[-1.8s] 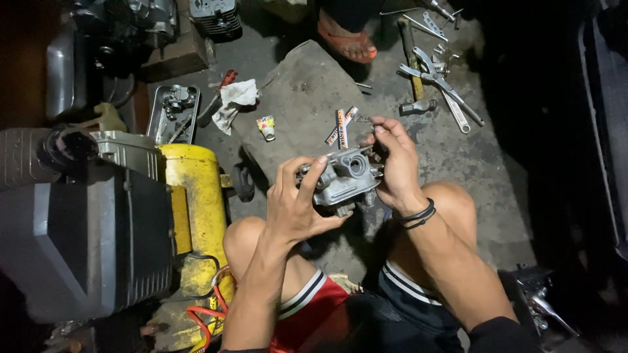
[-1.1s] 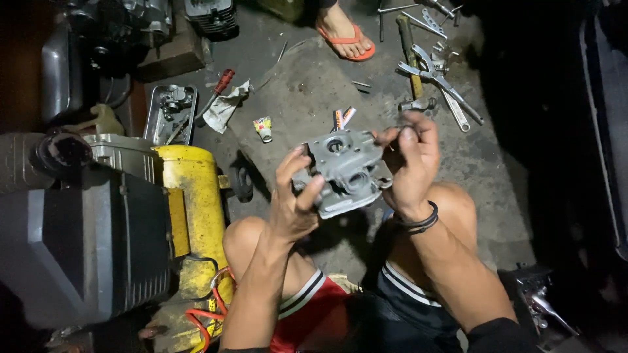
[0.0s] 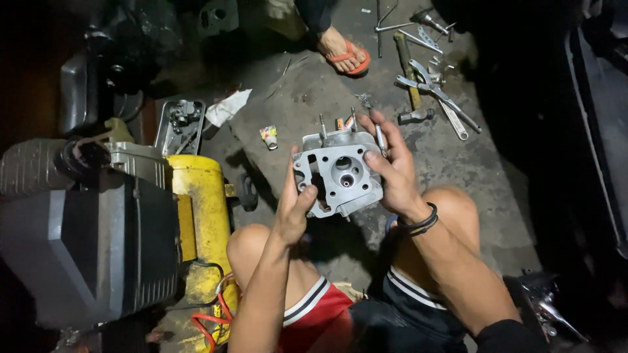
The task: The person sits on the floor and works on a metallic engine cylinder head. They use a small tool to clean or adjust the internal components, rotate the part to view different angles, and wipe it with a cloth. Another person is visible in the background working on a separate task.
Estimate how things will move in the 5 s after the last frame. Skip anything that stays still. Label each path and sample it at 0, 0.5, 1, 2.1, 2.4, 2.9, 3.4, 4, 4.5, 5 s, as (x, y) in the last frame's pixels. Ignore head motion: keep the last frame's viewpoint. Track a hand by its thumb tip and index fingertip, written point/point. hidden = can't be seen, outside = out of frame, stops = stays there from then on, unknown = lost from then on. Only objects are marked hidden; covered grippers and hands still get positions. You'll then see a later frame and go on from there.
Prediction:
silver engine cylinder head: (339, 175) (334, 180) (326, 178) (339, 172) (339, 171) (337, 167) (335, 161) stops
small slim metal tool: (381, 137) (377, 137) (365, 133) (377, 132) (378, 132) (382, 131) (392, 127) stops
left hand: (313, 189)/(293, 147) (325, 206)/(300, 156) (317, 199)/(282, 159) (332, 181)/(301, 146) (336, 186)/(308, 145) (315, 167)/(305, 145) (301, 161)/(306, 149) (300, 152)/(316, 148) (301, 152)/(311, 147) (300, 153)/(308, 147)
right hand: (368, 156)/(374, 115) (371, 157)/(373, 114) (362, 143)/(361, 119) (369, 144)/(374, 117) (371, 145)/(374, 117) (370, 144)/(379, 117) (371, 140)/(392, 106) (369, 142)/(393, 105) stops

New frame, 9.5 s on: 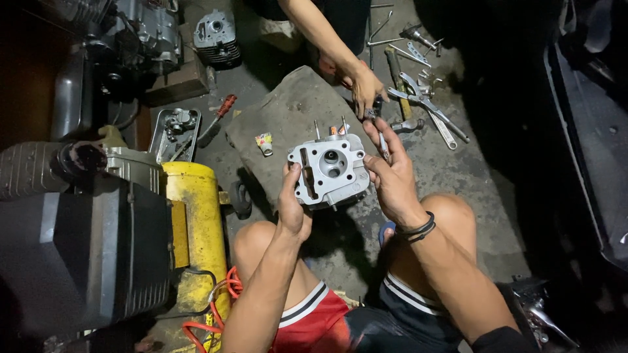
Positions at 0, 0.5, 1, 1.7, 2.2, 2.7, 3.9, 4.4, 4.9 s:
silver engine cylinder head: (329, 171) (329, 170) (329, 170) (329, 171) (330, 170) (331, 171) (323, 173) (311, 172) (296, 172)
small slim metal tool: (383, 143) (384, 143) (383, 143) (383, 143) (384, 143) (386, 143) (372, 161) (370, 148) (340, 168)
left hand: (296, 167)/(301, 156) (297, 166)/(302, 156) (297, 164)/(300, 155) (297, 166)/(301, 156) (295, 165)/(301, 154) (297, 168)/(303, 156) (294, 175)/(294, 160) (287, 152)/(284, 151) (279, 147)/(276, 150)
right hand: (367, 162)/(380, 119) (367, 163)/(381, 119) (369, 165)/(381, 121) (368, 165)/(381, 121) (369, 164)/(382, 120) (364, 166)/(383, 120) (354, 182)/(368, 135) (380, 153)/(373, 142) (332, 171)/(331, 161)

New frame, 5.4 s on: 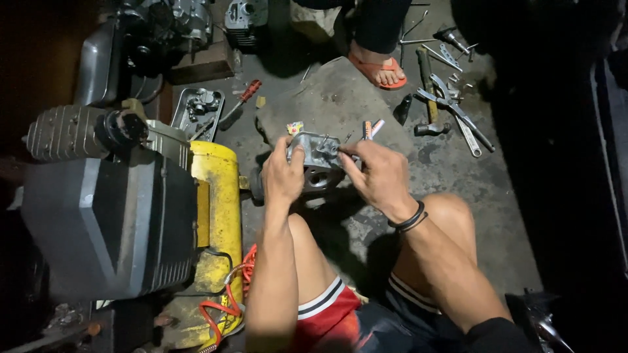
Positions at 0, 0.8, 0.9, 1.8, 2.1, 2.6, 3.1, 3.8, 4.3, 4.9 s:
silver engine cylinder head: (318, 163) (325, 162) (325, 162) (328, 159) (327, 158) (329, 157) (329, 155) (324, 156) (326, 157) (329, 155)
small slim metal tool: (347, 152) (337, 144) (339, 144) (349, 148) (347, 148) (346, 148) hidden hidden hidden (350, 145)
left hand: (300, 149)/(297, 143) (315, 160)/(312, 145) (318, 160)/(314, 145) (327, 159)/(321, 142) (327, 158)/(321, 142) (330, 159)/(322, 144) (330, 157)/(320, 146) stops

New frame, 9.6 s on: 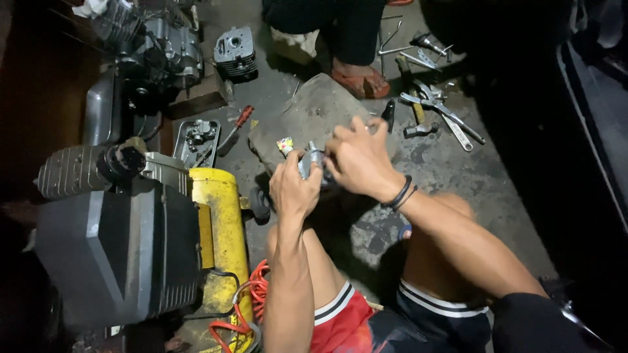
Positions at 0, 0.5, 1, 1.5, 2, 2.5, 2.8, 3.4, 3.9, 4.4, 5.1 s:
right hand: (330, 159)/(336, 157) (338, 159)/(341, 151) (341, 162)/(339, 153) (336, 164)/(342, 160) (336, 172)/(338, 168) (341, 169)/(338, 154) (339, 167)/(339, 156) (335, 162)/(337, 158) (342, 160)/(342, 151) (334, 159)/(341, 153) (338, 173)/(336, 169)

